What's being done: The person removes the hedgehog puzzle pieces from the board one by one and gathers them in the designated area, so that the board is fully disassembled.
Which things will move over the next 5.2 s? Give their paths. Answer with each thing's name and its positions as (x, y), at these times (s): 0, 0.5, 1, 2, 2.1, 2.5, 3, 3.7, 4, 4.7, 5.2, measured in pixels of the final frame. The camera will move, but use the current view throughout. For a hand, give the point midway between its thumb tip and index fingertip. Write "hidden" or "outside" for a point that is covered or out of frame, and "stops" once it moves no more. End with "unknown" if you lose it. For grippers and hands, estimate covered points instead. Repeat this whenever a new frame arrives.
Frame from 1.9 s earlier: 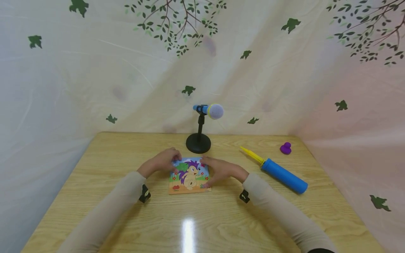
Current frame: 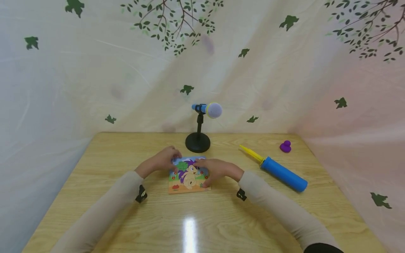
puzzle piece with blue sky and green tree: (178, 162) (177, 162) (176, 161) (123, 150) (120, 152) (115, 161) stops
left hand: (181, 164) (180, 164) (177, 161) (123, 150) (120, 152) (116, 161) (116, 162) (140, 155) (166, 159) (188, 164) (189, 164)

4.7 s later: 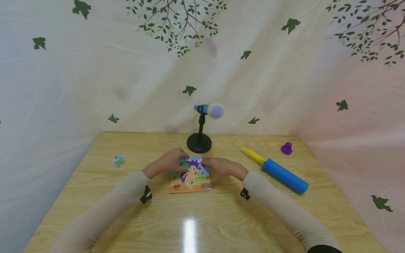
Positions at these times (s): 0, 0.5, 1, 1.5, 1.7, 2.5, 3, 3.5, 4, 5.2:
puzzle piece with purple spines and green leaves: (190, 162) (190, 162) (190, 162) (189, 162) (188, 162) (189, 162) (189, 162) (189, 162) (188, 161) (143, 153)
left hand: (190, 165) (191, 164) (191, 164) (191, 164) (191, 164) (189, 162) (188, 161) (189, 161) (187, 160) (139, 152)

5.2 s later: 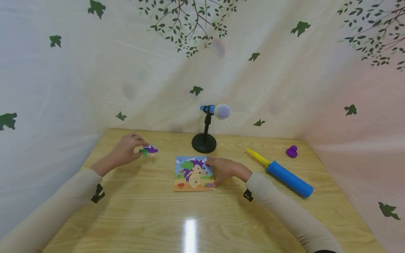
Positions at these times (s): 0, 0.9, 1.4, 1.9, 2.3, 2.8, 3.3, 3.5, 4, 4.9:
puzzle piece with purple spines and green leaves: (149, 150) (143, 156) stops
left hand: (146, 149) (139, 155) (137, 156) (137, 156) (137, 157) (137, 156) (150, 152) (166, 152) (197, 158) (205, 164)

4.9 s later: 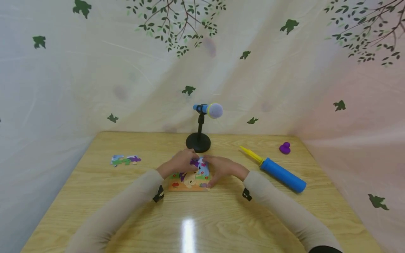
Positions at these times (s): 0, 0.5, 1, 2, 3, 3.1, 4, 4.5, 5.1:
puzzle piece with blue sky and pink butterfly: (201, 162) (201, 162) (201, 162) (201, 162) (201, 162) (201, 162) (196, 159) (177, 152) (154, 156)
left hand: (199, 164) (200, 164) (200, 164) (200, 163) (200, 162) (200, 162) (195, 160) (176, 152) (153, 155)

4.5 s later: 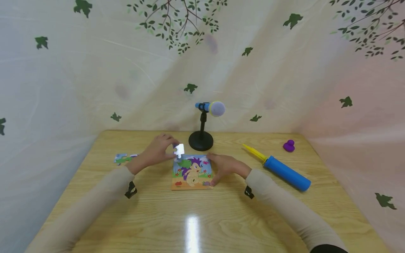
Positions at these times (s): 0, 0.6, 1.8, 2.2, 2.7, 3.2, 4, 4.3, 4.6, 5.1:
puzzle piece with blue sky and pink butterfly: (179, 150) (156, 154) (152, 158) stops
left hand: (179, 150) (156, 154) (151, 158) (150, 158) (155, 155) (179, 163) (187, 172) stops

